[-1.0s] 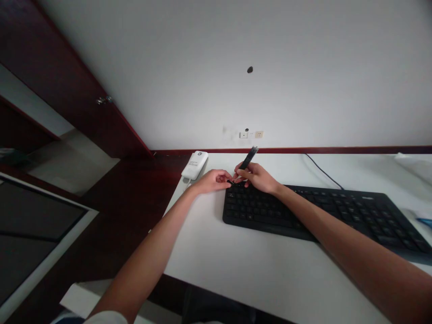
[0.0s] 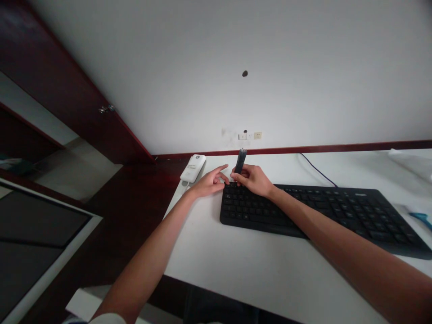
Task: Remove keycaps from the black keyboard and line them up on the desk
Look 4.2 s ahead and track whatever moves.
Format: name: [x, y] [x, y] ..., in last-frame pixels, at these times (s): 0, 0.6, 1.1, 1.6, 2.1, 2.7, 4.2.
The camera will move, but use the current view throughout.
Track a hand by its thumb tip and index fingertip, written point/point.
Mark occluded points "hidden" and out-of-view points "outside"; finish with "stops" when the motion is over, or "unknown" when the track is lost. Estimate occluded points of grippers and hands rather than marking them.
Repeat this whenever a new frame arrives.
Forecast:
black keycap puller tool: [240, 163] [238, 172] [239, 171] [239, 170] [243, 171] [236, 171] [231, 166]
left hand: [226, 186]/[229, 165] [224, 185]/[231, 169] [226, 186]/[231, 170] [227, 185]/[231, 173] [228, 186]/[231, 181] stops
right hand: [231, 174]/[233, 175] [230, 183]/[230, 181] [230, 182]/[230, 180] [230, 180]/[231, 181] [229, 179]/[232, 183] [233, 184]/[230, 180] [228, 179]/[231, 177]

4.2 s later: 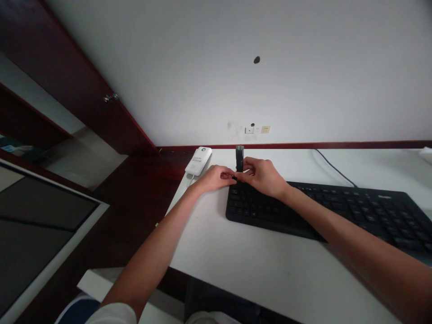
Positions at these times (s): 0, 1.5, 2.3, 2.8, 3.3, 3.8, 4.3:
black keycap puller tool: [240, 160] [246, 157] [259, 155] [273, 147] stops
small black keycap: [234, 177] [238, 179] [227, 170] [231, 164] [236, 154] stops
left hand: [235, 182]/[236, 178] [236, 182]/[235, 179] [226, 172]/[228, 171] [231, 166]/[231, 164] [236, 157]/[236, 153] [234, 157]/[237, 149] [236, 157]/[238, 155]
right hand: [236, 175]/[239, 172] [237, 171]/[241, 167] [252, 163]/[249, 160] [260, 155]/[259, 153] stops

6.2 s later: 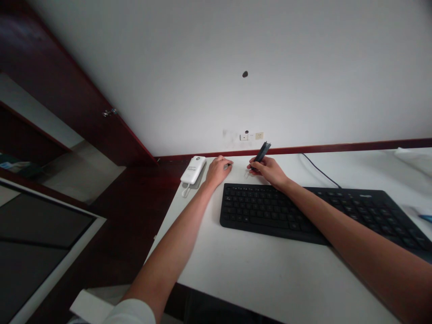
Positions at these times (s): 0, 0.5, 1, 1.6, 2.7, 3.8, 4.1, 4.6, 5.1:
black keycap puller tool: [261, 154] [261, 154] [260, 154] [260, 154] [264, 155] [264, 156] [269, 153] [259, 155] [250, 161]
left hand: [230, 165]/[233, 163] [229, 166]/[231, 163] [227, 165]/[229, 161] [227, 165]/[231, 163] [246, 167]/[240, 172] [246, 166]/[237, 173] [234, 169]/[232, 174] [231, 184]/[234, 187] [228, 187]/[233, 188]
right hand: [251, 163]/[250, 163] [250, 164]/[250, 163] [250, 164]/[250, 163] [249, 164]/[250, 163] [254, 152]/[250, 157] [254, 153]/[251, 158] [262, 148]/[257, 155] [248, 159]/[249, 159] [238, 170]/[240, 169]

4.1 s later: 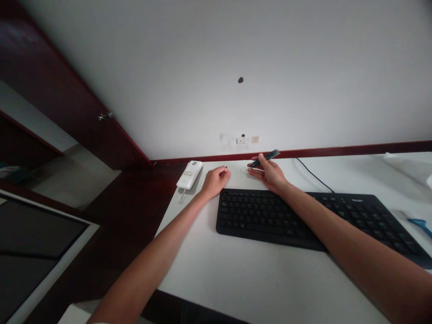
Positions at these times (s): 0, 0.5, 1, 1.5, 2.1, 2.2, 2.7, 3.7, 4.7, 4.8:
black keycap puller tool: [265, 158] [255, 160] [246, 166] [244, 168] [241, 168] [241, 168] [234, 171] [240, 171] [224, 171] [223, 171]
left hand: [231, 174]/[229, 179] [227, 190]/[231, 193] [224, 192]/[230, 194] [224, 192]/[230, 194] [225, 190]/[229, 194] [225, 190]/[229, 194] [224, 186]/[224, 192] [231, 195]/[231, 192] stops
right hand: [258, 153]/[253, 160] [244, 164]/[245, 164] [234, 175]/[236, 174] [233, 177]/[235, 174] [231, 178]/[234, 177] [231, 179]/[233, 177] [229, 183]/[228, 185] [233, 182]/[233, 184] [223, 183]/[226, 184] [223, 183]/[226, 184]

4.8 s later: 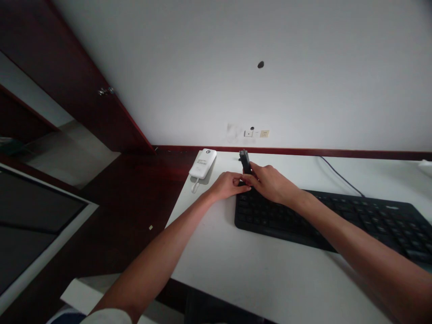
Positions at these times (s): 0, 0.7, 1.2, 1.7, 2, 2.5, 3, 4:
black keycap puller tool: [246, 163] [250, 161] [256, 167] [258, 174] [257, 161] [251, 157] [250, 157] [290, 162]
small black keycap: hidden [252, 187] [248, 178] hidden hidden hidden hidden [246, 160]
left hand: [251, 189]/[249, 186] [251, 189]/[248, 187] [249, 178]/[245, 180] [245, 175]/[244, 172] [242, 174]/[243, 168] [241, 176]/[244, 171] [241, 177]/[245, 172] [253, 186]/[256, 184]
right hand: [245, 175]/[247, 177] [249, 174]/[251, 178] [258, 174]/[254, 173] [254, 175]/[251, 173] [255, 164]/[254, 163] [248, 161]/[250, 160] [248, 161]/[249, 159] [276, 154]/[264, 169]

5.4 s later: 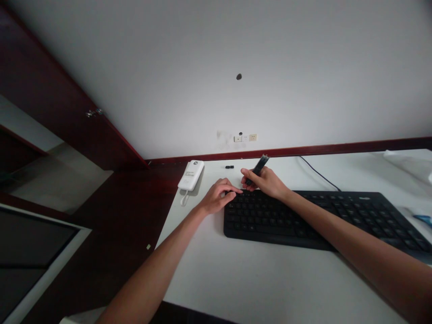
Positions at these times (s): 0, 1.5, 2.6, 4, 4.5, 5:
black keycap puller tool: [258, 168] [247, 180] [241, 176] [238, 174] [233, 173] [250, 169]
right hand: [242, 170]/[243, 184] [231, 187]/[241, 193] [228, 183]/[242, 190] [241, 194]/[234, 191] [238, 192]/[236, 188] [248, 190]/[243, 185]

